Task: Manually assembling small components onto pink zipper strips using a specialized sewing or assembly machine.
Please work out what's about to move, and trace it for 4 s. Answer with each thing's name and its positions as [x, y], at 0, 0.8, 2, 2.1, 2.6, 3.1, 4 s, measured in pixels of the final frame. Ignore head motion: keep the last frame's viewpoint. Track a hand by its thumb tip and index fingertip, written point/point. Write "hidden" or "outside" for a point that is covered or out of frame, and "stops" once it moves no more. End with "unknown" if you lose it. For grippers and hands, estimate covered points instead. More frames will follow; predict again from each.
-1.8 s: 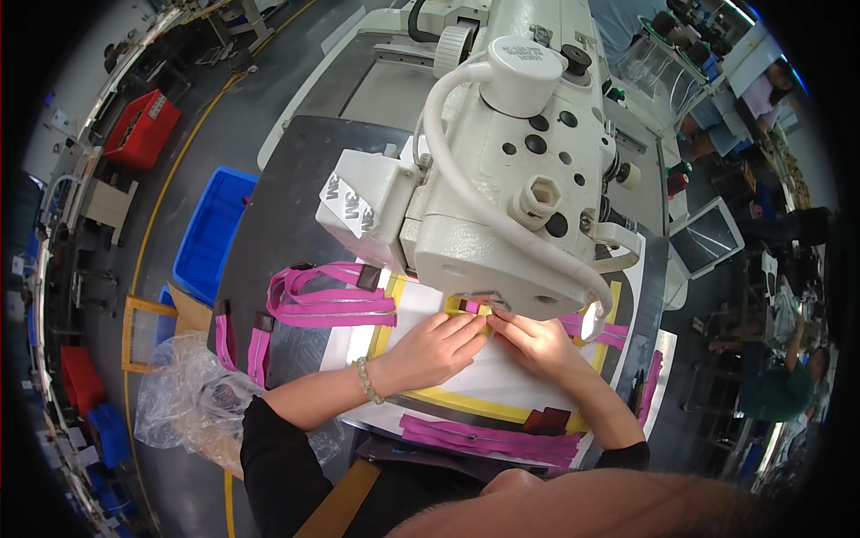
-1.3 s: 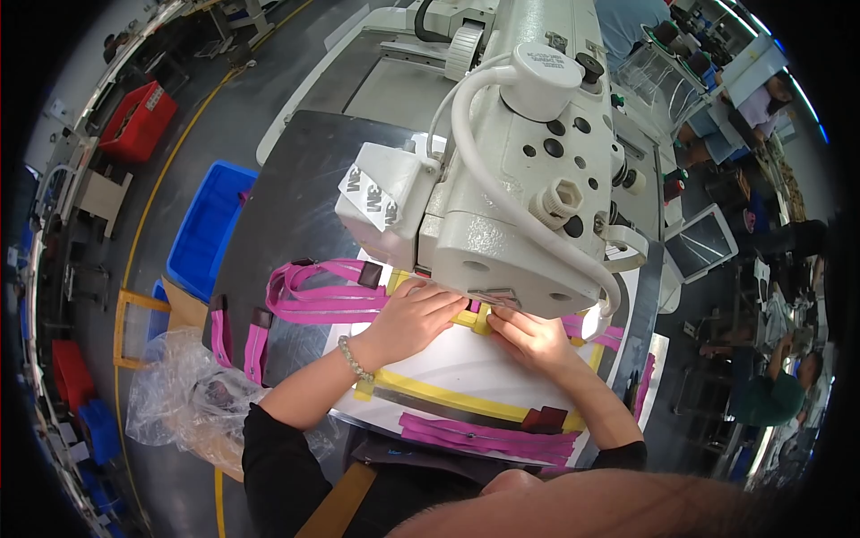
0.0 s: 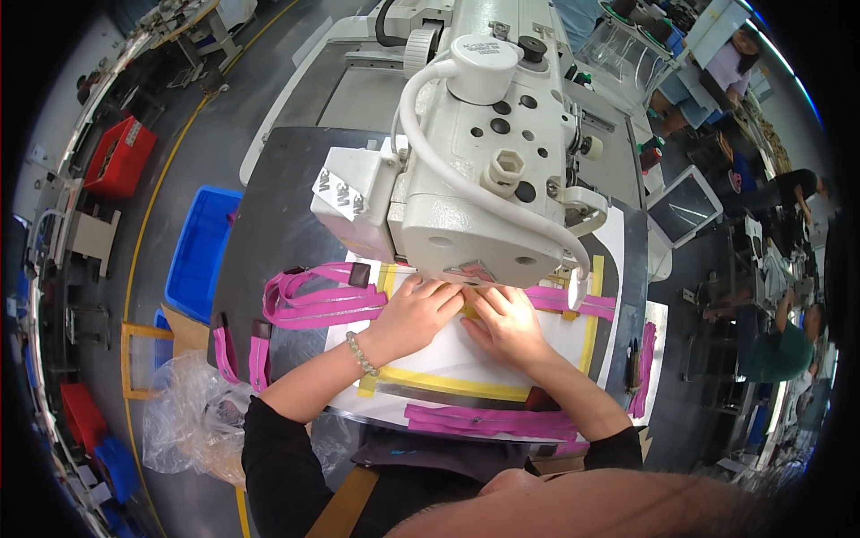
pink zipper with dark end tab: [554, 299] [542, 297] [538, 293] [538, 292] [541, 292] [536, 290] [562, 276]
left hand: [447, 312]/[461, 296] [441, 307]/[453, 283] [436, 301]/[452, 277] [437, 301]/[452, 277] [434, 300]/[449, 278] [429, 300]/[443, 278] [432, 288]/[428, 261]
right hand: [473, 323]/[469, 293] [467, 314]/[466, 291] [468, 305]/[466, 289] [468, 305]/[468, 289] [466, 306]/[466, 291] [461, 314]/[466, 290] [473, 302]/[472, 284]

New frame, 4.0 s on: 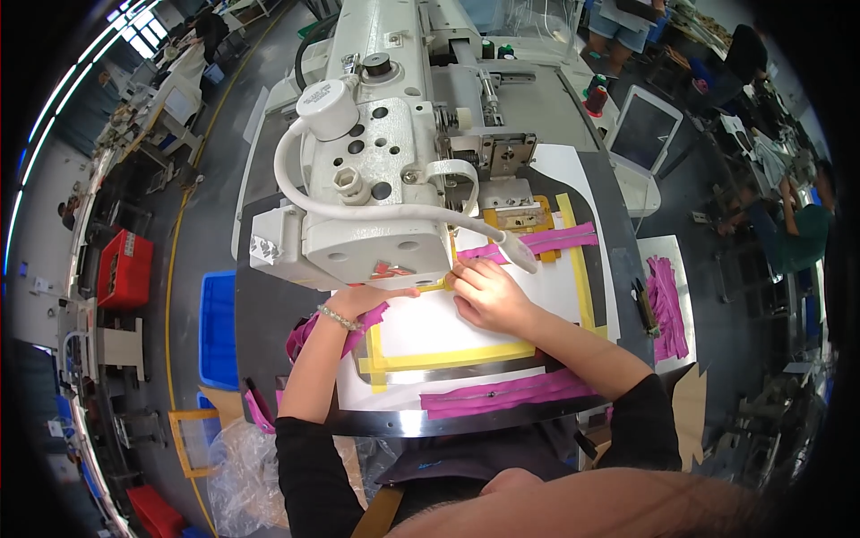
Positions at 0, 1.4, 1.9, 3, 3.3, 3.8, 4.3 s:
pink zipper with dark end tab: [535, 243] [475, 279] [529, 277] [475, 320] [393, 344] [341, 356] [303, 321]
bunch of pink zippers with dark end tabs: [300, 339] [300, 339] [300, 339] [300, 339] [300, 339] [300, 339] [301, 385]
left hand: [420, 297]/[412, 274] [428, 316]/[410, 288] [429, 314]/[415, 305] [441, 320]/[445, 284] [374, 311]/[375, 296] [315, 298]/[310, 274] [308, 380]/[310, 355]
right hand: [460, 298]/[451, 281] [465, 258]/[470, 228] [467, 287]/[470, 278] [489, 317]/[469, 307] [453, 381]/[415, 363] [506, 426]/[481, 420] [504, 416]/[476, 413]

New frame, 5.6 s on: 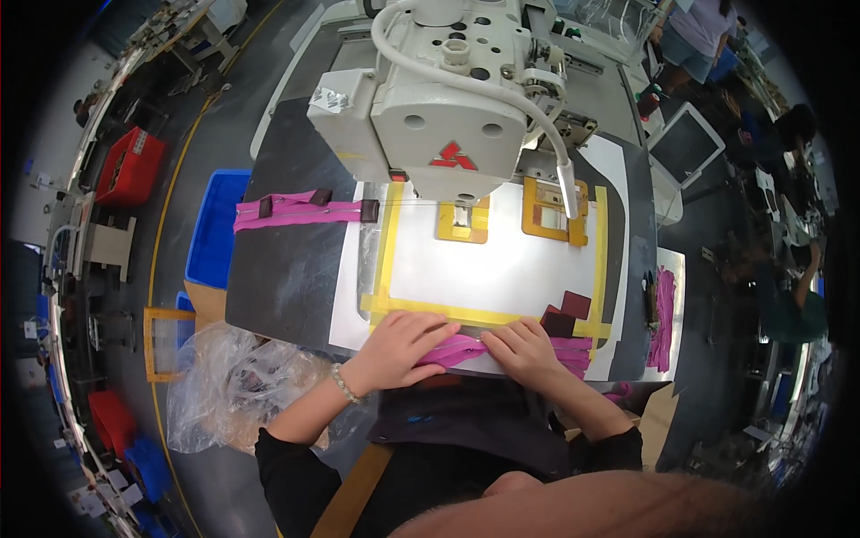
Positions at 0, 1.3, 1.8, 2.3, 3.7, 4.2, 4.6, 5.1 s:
pink zipper strip: [470, 346] [531, 267] [543, 269] [543, 269] [581, 249] stops
pink zipper strip: [465, 356] [532, 282] [544, 284] [543, 283] [586, 263] stops
dark red leather tab: [559, 324] [560, 323] [553, 325] [547, 331] hidden hidden [519, 277] [499, 262]
left hand: [444, 366]/[450, 321] [466, 272]/[468, 257] [479, 285]/[482, 274] [475, 283]/[476, 274] [504, 299]/[520, 286] [452, 304]/[475, 285] [471, 275]/[481, 264] [476, 266]/[490, 253]
right hand: [496, 347]/[488, 336] [554, 341]/[566, 316] [540, 341]/[549, 319] [544, 344]/[543, 325] [535, 291]/[534, 275] [529, 285]/[525, 271] [523, 271]/[516, 260] [505, 259]/[498, 253]

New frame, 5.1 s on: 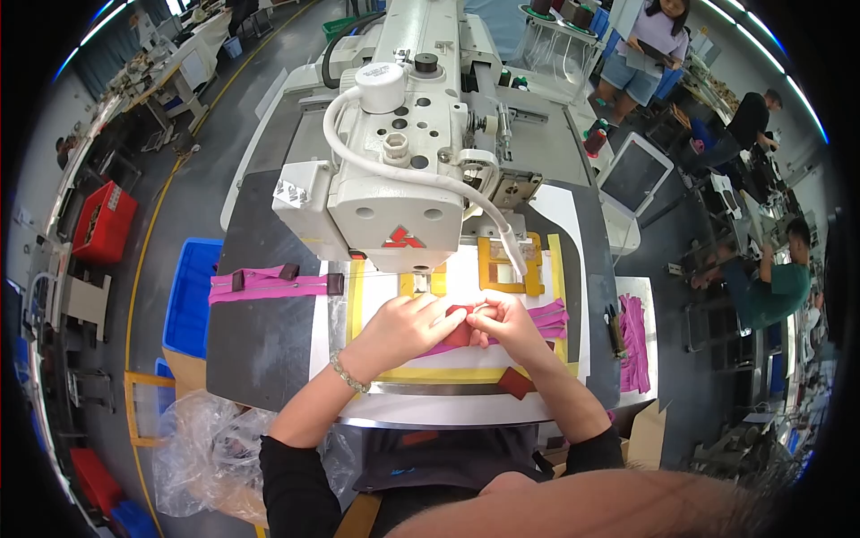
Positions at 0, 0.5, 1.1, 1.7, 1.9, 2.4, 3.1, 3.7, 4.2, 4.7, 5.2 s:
left hand: [440, 327]/[453, 314] [449, 349]/[457, 329] [442, 340]/[437, 332] [441, 329]/[432, 329] [443, 328]/[432, 328] [443, 325]/[432, 327] [444, 323]/[434, 328] [444, 324]/[435, 329] [443, 324]/[433, 330] [444, 329]/[433, 336] [454, 342]/[444, 343]
right hand: [468, 318]/[462, 313] [463, 325]/[460, 323] [455, 339]/[452, 332] [448, 338]/[451, 330] [448, 337]/[450, 330] [449, 333]/[453, 328] [455, 327]/[456, 328] [454, 328]/[457, 330] [454, 329]/[456, 332] stops

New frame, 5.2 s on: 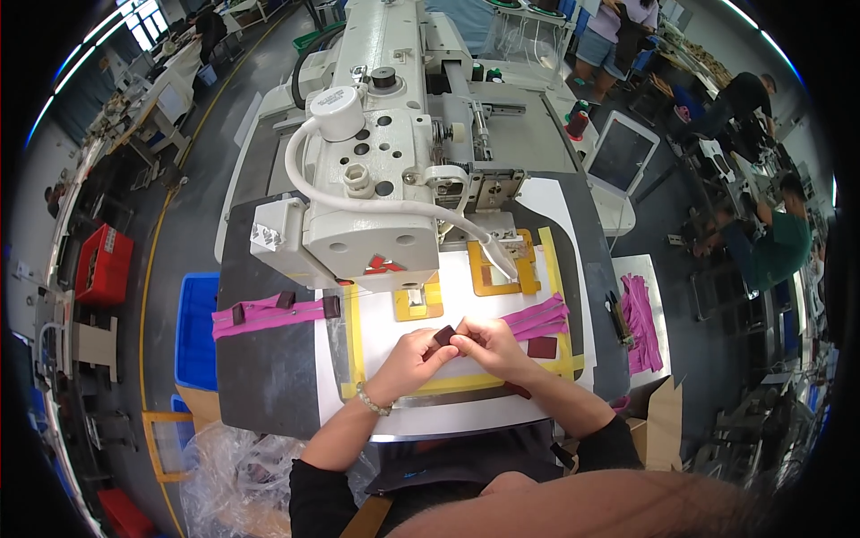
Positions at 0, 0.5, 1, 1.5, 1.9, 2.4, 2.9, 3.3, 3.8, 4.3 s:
dark red leather tab: [445, 335] [444, 335] [449, 346] [448, 348] [447, 347] [443, 347] [418, 293] stops
left hand: [455, 350]/[445, 351] [448, 343]/[441, 350] [444, 341]/[434, 353] [444, 343]/[436, 355] [446, 345]/[441, 354] [443, 347]/[433, 353] [417, 319]/[411, 306] [417, 319]/[416, 306] [413, 321]/[413, 305] [405, 326]/[408, 299]
right hand: [453, 340]/[458, 344] [450, 341]/[456, 346] [450, 345]/[457, 352] [451, 346]/[458, 353] [451, 347]/[457, 354] [449, 346]/[454, 352] [421, 291]/[432, 305] [422, 291]/[434, 300] [419, 299]/[431, 303] [444, 316]/[430, 301]

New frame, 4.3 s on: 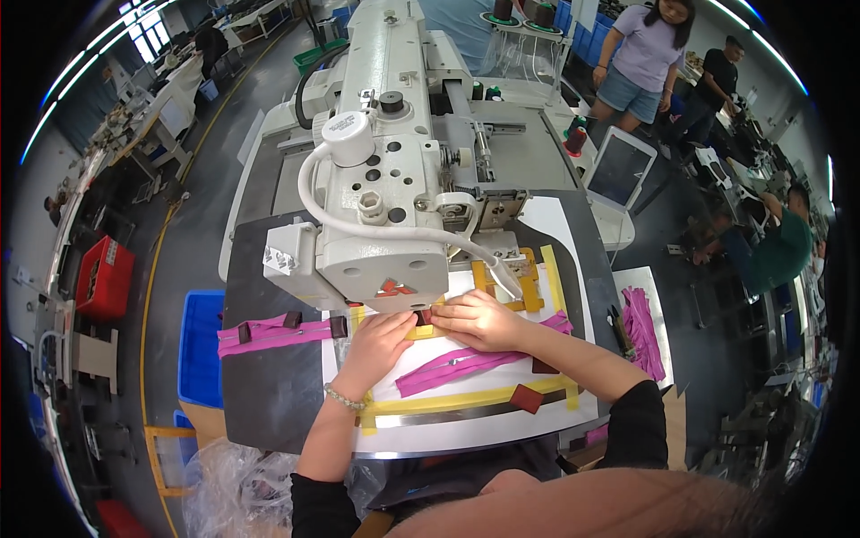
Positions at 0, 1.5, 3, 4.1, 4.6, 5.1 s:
pink zipper strip: [477, 354] [477, 354] [464, 343] [484, 313] [472, 316] [486, 313]
left hand: [411, 345]/[414, 319] [410, 347]/[415, 323] [409, 347]/[413, 324] [407, 348]/[412, 324] [414, 353]/[415, 316] [432, 371]/[438, 330]
right hand: [449, 335]/[435, 320] [448, 342]/[437, 325] [465, 346]/[466, 344] [455, 295]/[455, 282] [459, 333]/[451, 315] [479, 328]/[460, 318]

